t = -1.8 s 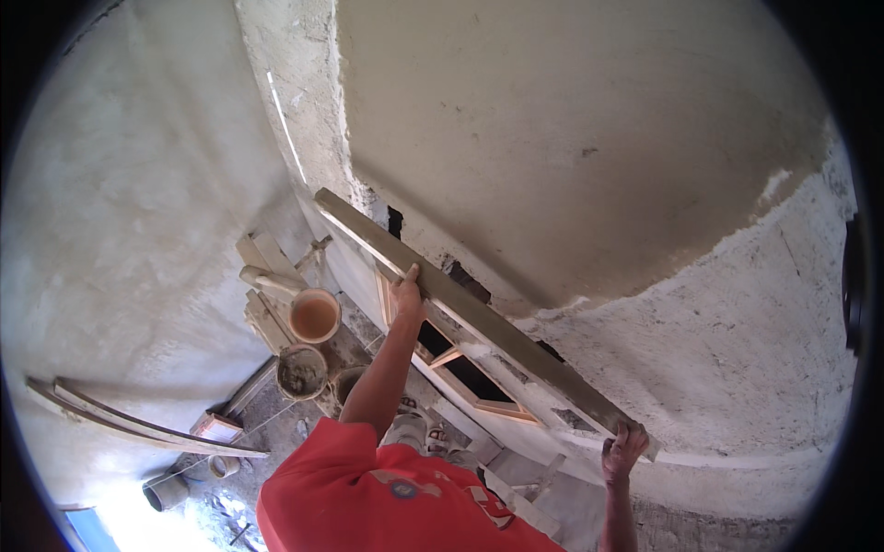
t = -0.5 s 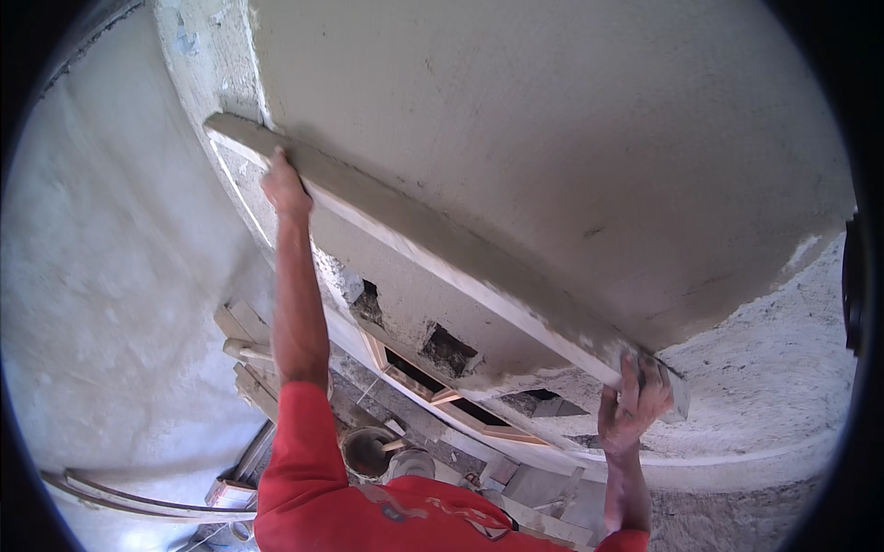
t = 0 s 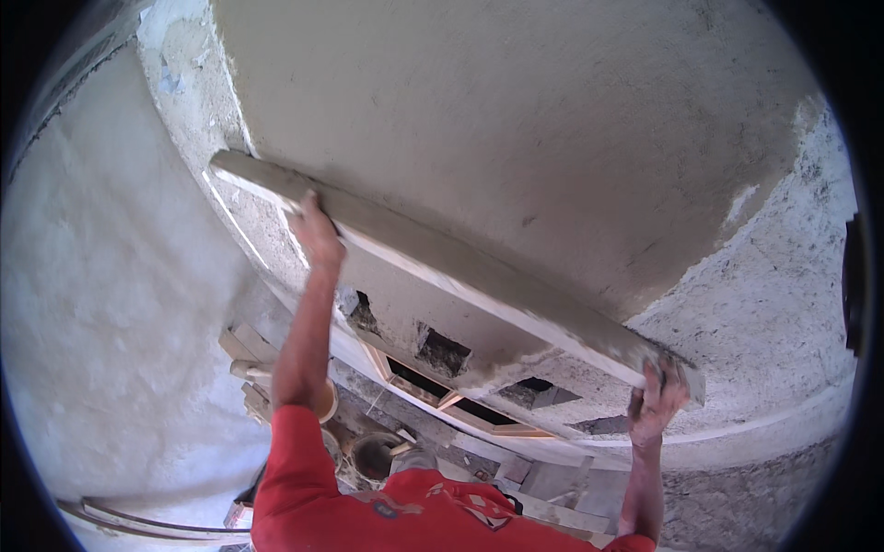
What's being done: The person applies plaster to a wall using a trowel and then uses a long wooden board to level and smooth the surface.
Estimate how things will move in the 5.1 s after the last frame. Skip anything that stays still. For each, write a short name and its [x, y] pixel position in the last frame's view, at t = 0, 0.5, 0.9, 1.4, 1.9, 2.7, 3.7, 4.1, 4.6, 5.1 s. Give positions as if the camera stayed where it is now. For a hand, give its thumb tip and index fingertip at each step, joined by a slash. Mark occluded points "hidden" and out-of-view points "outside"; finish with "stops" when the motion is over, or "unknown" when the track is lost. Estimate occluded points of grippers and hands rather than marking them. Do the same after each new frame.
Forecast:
long wooden screed board: [453, 268] [502, 126] [530, 138] outside outside outside [511, 6] [432, 201] outside outside
left hand: [302, 191]/[305, 198] [210, 61]/[223, 60] [254, 53]/[271, 68] outside outside outside outside/[229, 12] [318, 143]/[319, 158] outside outside
right hand: [640, 381]/[648, 357] [717, 259]/[720, 200] [741, 298]/[757, 256] unknown

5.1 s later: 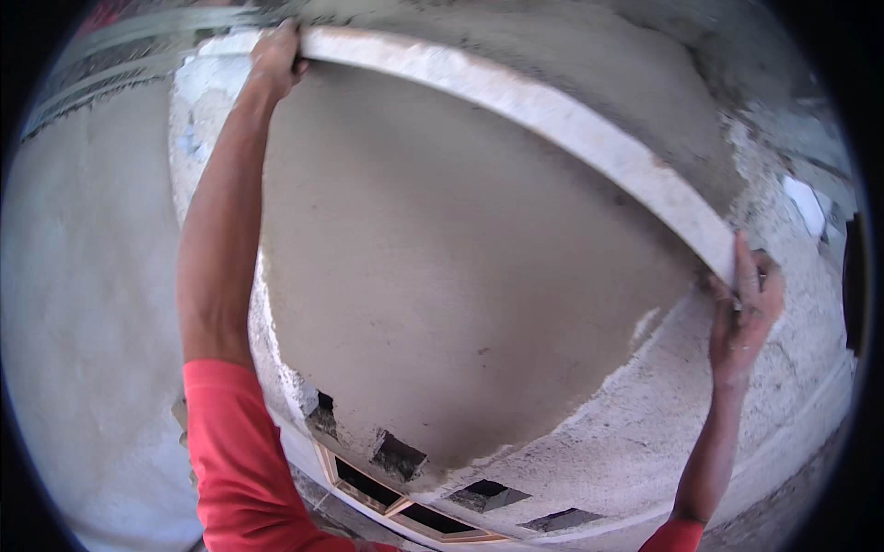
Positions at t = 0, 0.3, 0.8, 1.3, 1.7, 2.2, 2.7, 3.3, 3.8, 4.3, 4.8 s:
long wooden screed board: [518, 99] [484, 253] [576, 135] [659, 97] [550, 153] [436, 351] [404, 414] [413, 279] [532, 74] [606, 174] [427, 347]
left hand: [295, 21]/[298, 44] [312, 129]/[314, 158] [291, 52]/[297, 70] [281, 2]/[284, 11] [278, 55]/[285, 63] [292, 252]/[298, 271] [321, 355]/[318, 362] [273, 178]/[275, 193] [273, 34]/[279, 42] [281, 63]/[290, 79] [290, 239]/[295, 259]
right hand: [718, 282]/[737, 237] [677, 398]/[692, 374] [750, 268]/[765, 234] [762, 188]/[771, 148] [717, 296]/[729, 264] [608, 450]/[609, 434] [552, 499]/[561, 481] [627, 401]/[640, 376] [740, 218]/[755, 173] [753, 297]/[763, 266] [603, 448]/[611, 430]

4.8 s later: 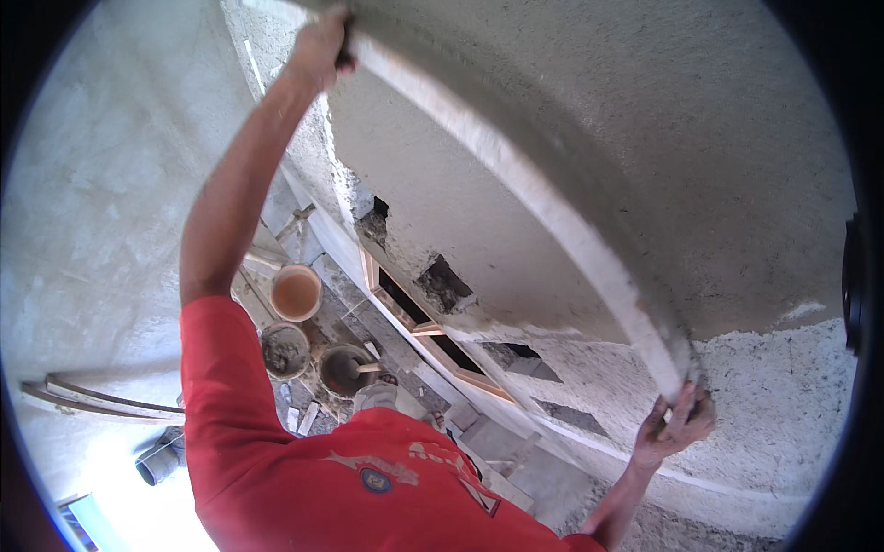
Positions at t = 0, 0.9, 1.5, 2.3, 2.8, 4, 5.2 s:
long wooden screed board: [532, 172] [450, 268] [442, 296] [426, 216] [424, 174] [514, 184] [748, 51]
left hand: [348, 7]/[353, 32] [373, 190]/[371, 197] [396, 249]/[390, 252] [342, 132]/[341, 139] [315, 65]/[313, 75] [372, 54]/[377, 74] unknown
right hand: [668, 394]/[689, 383] [564, 404]/[567, 389] [552, 420]/[557, 407] [559, 383]/[571, 366] [557, 362]/[570, 338] [664, 412]/[684, 400] [806, 398]/[832, 383]

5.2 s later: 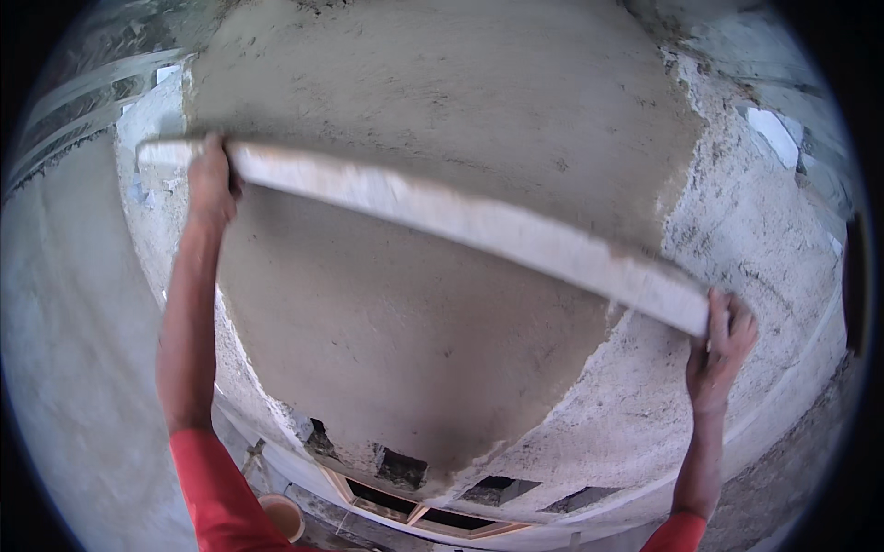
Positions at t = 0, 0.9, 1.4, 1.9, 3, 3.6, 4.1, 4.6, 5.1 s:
long wooden screed board: [442, 211] [438, 249] [500, 30] [651, 89] [434, 74] [452, 122] [411, 358] [414, 424] [407, 508]
left hand: [218, 130]/[231, 154] [256, 166]/[264, 192] [199, 43]/[208, 55] [211, 37]/[223, 49] [214, 45]/[229, 63] [212, 77]/[222, 93] [259, 278]/[271, 295] [296, 370]/[297, 377] [302, 502]/[303, 487]
right hand: [703, 321]/[713, 286] [713, 354]/[723, 326] [746, 170]/[756, 120] [743, 179]/[745, 132] [726, 251]/[739, 214] [712, 260]/[719, 216] [635, 420]/[638, 402] [609, 479]/[616, 456] [617, 508]/[625, 482]

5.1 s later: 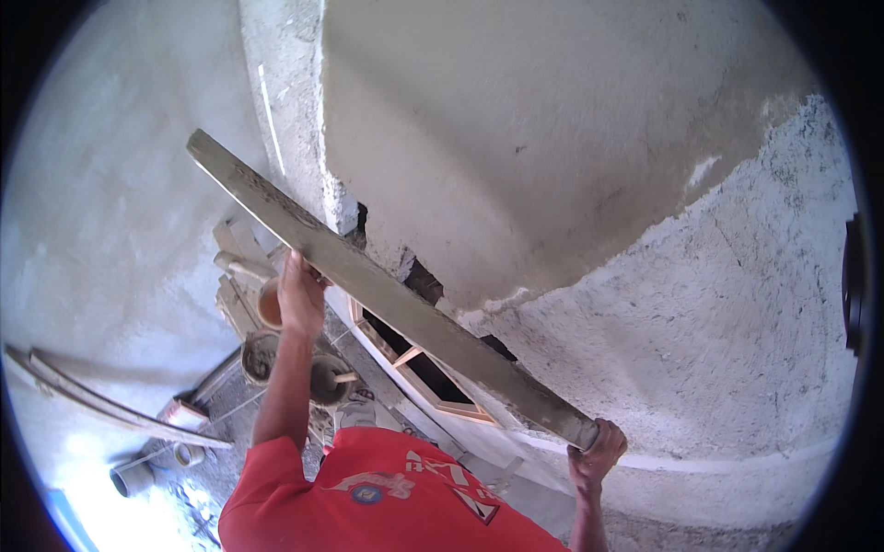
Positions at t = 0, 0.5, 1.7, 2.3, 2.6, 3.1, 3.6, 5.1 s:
long wooden screed board: [395, 304] [350, 402] [311, 366] [271, 393] [259, 399] [250, 422] [270, 470] [310, 415]
left hand: [299, 254]/[309, 244] [287, 379]/[288, 370] [257, 350]/[254, 339] [205, 385]/[218, 362] [186, 395]/[194, 371] [179, 417]/[184, 401] [206, 472]/[214, 456] [264, 399]/[257, 385]
right hand: [575, 443]/[599, 419] [530, 442]/[538, 420] [503, 423]/[520, 393] [478, 440]/[497, 405] [477, 439]/[487, 403] [457, 439]/[466, 402] [476, 449]/[481, 414] [543, 440]/[553, 423]

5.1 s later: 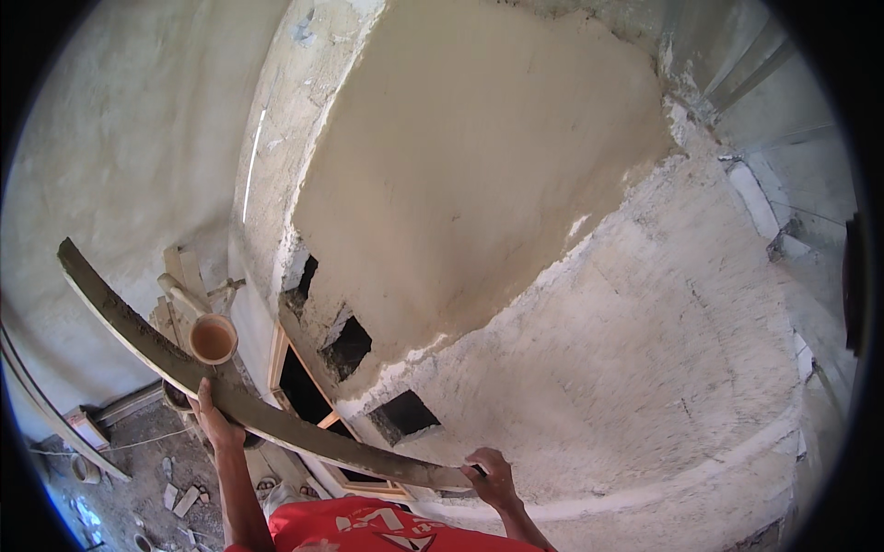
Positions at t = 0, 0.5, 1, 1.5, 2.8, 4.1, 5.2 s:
long wooden screed board: [246, 408] [238, 408] [240, 420] [232, 414] [265, 450] [261, 454] [212, 496]
left hand: [205, 384]/[198, 374] [203, 386]/[198, 378] [208, 397]/[202, 391] [205, 399]/[204, 392] [235, 438]/[236, 434] [231, 443]/[231, 437] [177, 491]/[185, 481]
right hand: [462, 472]/[471, 457] [454, 465]/[464, 474] [461, 462]/[460, 461] [445, 465]/[446, 450] [445, 463]/[440, 451] [437, 469]/[431, 457] [344, 439]/[349, 436]

